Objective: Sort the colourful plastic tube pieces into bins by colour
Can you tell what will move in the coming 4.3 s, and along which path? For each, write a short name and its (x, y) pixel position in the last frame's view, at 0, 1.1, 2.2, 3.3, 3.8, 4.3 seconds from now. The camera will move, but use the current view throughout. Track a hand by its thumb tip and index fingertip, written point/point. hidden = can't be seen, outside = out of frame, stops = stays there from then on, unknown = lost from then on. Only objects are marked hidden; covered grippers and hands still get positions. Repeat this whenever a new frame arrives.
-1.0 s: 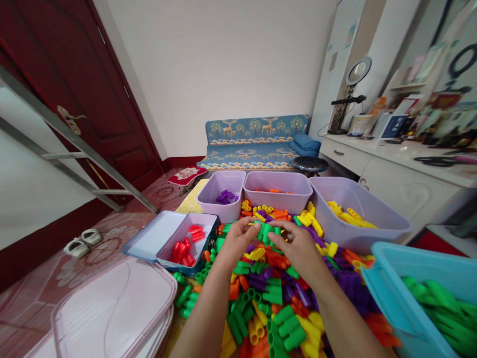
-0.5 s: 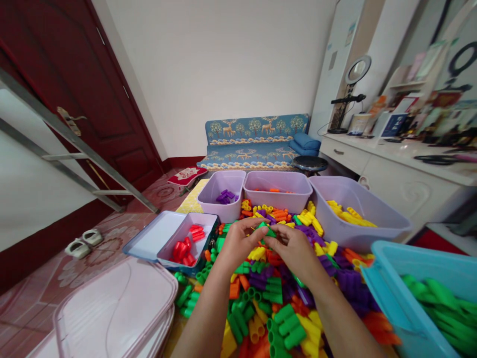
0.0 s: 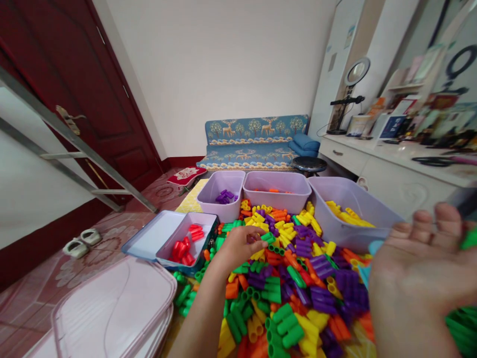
purple tube piece: hidden (249, 229) (245, 229) (256, 231) (278, 251) (239, 180)
left hand: (269, 244)/(266, 235) (249, 229)/(247, 234) (250, 230)/(250, 223) (261, 234)/(260, 229) (260, 253)/(261, 250) unknown
right hand: (391, 200)/(367, 197) (289, 239)/(294, 225) (293, 233)/(296, 219) (264, 241)/(262, 227) (280, 249)/(276, 246) (287, 219)/(290, 203)

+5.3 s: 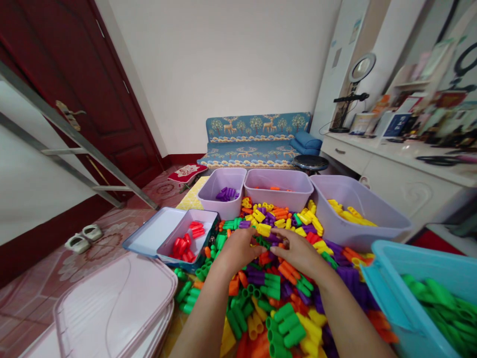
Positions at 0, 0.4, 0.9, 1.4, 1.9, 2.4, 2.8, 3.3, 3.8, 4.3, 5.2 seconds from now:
green tube piece: hidden hidden hidden hidden hidden (262, 240) (261, 229) (269, 229) (467, 239) hidden hidden
left hand: (265, 250)/(261, 239) (266, 234)/(261, 222) (256, 238)/(258, 222) (267, 248)/(265, 246) (261, 241)/(259, 223) (261, 256)/(268, 232) (258, 230)/(259, 220) (264, 228)/(264, 220) (258, 235)/(261, 222) (314, 267)/(325, 253) (265, 242)/(262, 231)
right hand: (273, 249)/(271, 230) (267, 241)/(263, 237) (273, 235)/(269, 227) (273, 239)/(271, 236) (283, 248)/(281, 236) (266, 263)/(265, 234) (267, 233)/(265, 225) (267, 235)/(267, 236) outside/(450, 210) (402, 214)/(396, 203) (329, 207)/(315, 207)

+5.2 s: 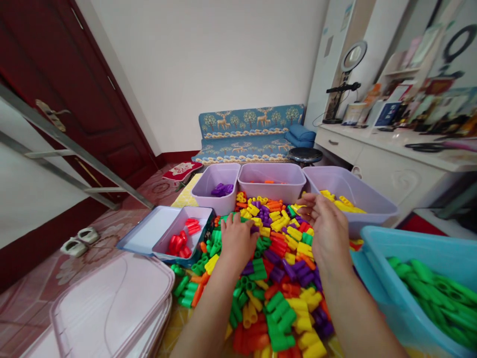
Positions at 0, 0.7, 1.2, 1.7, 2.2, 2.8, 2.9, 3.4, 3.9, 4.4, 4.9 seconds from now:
yellow tube piece: hidden hidden hidden hidden hidden hidden hidden hidden (259, 229) (311, 199) hidden
left hand: (258, 235)/(256, 224) outside/(261, 318) (268, 329)/(278, 279) (273, 245)/(281, 221) (253, 223)/(249, 224) (256, 235)/(249, 227) (258, 236)/(250, 229) (258, 224)/(257, 227) (255, 223)/(257, 225) (252, 225)/(256, 221) (251, 236)/(261, 221)
right hand: (317, 198)/(305, 199) outside/(344, 310) (290, 297)/(277, 259) (269, 228)/(269, 212) (274, 222)/(271, 217) (261, 231)/(260, 224) (262, 230)/(261, 224) (256, 234)/(258, 226) (263, 230)/(261, 226) (314, 204)/(319, 201) (275, 231)/(269, 217)

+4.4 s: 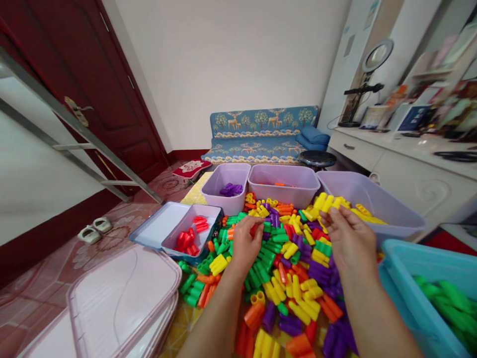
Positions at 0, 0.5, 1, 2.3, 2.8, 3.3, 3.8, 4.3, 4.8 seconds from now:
purple tube piece: hidden hidden hidden hidden (263, 230) (263, 219) (243, 207) hidden hidden
purple tube piece: hidden hidden hidden hidden (287, 226) (277, 222) (276, 226) (277, 228) (267, 229)
left hand: (261, 226)/(267, 223) (260, 238)/(271, 224) (267, 233)/(270, 234) (262, 239)/(270, 225) (261, 225)/(262, 222) (259, 223)/(261, 215) (245, 212)/(242, 198) (242, 219)/(233, 190) (277, 238)/(281, 220)
right hand: (330, 210)/(336, 207) (286, 235)/(280, 220) (286, 224)/(288, 220) (277, 238)/(280, 217) (282, 226)/(285, 223) (275, 227)/(273, 219) (274, 229)/(275, 224) stops

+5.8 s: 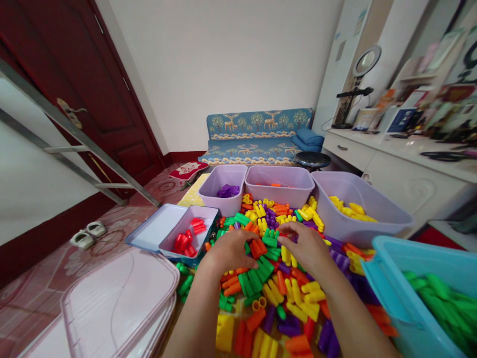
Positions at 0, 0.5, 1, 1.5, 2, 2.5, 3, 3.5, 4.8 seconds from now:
green tube piece: (271, 239) (271, 238) (268, 232) (343, 213) hidden hidden hidden hidden hidden
green tube piece: hidden hidden hidden hidden hidden (274, 238) (274, 239) (298, 215) hidden
green tube piece: hidden hidden hidden hidden (238, 220) (241, 220) (259, 226) (254, 216) (259, 229)
left hand: (256, 266)/(260, 238) (266, 255)/(262, 222) (266, 249)/(270, 221) (265, 234)/(266, 227) (260, 235)/(263, 225) (243, 225)/(240, 210) (255, 231)/(261, 223) (262, 222)/(261, 222) (257, 230)/(256, 226)
right hand: (281, 238)/(278, 230) (274, 253)/(264, 224) (272, 237)/(266, 230) (336, 218)/(337, 212) (450, 237)/(428, 211) (269, 244)/(270, 223) (266, 239)/(267, 220) (296, 217)/(296, 220) unknown

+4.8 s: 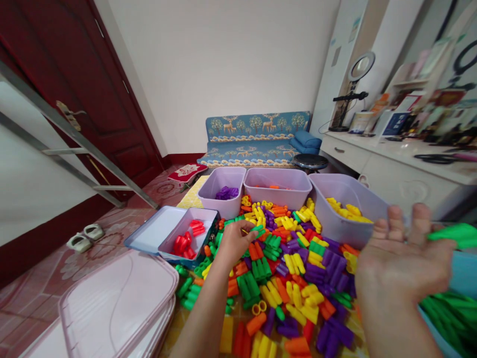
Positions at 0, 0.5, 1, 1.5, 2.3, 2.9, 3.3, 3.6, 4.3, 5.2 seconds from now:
green tube piece: (272, 247) (272, 247) (272, 237) (281, 301) stops
red tube piece: hidden hidden hidden (271, 229) (195, 215) hidden hidden hidden hidden hidden
yellow tube piece: hidden hidden hidden hidden hidden hidden (283, 259) (277, 247) (345, 201) hidden
left hand: (256, 232)/(255, 228) (261, 242)/(259, 226) (262, 241)/(266, 217) (271, 234)/(266, 217) (199, 212)/(197, 209) (248, 222)/(248, 216) (267, 258)/(264, 232) (271, 251)/(271, 230) (262, 240)/(264, 229) (269, 244)/(270, 231)

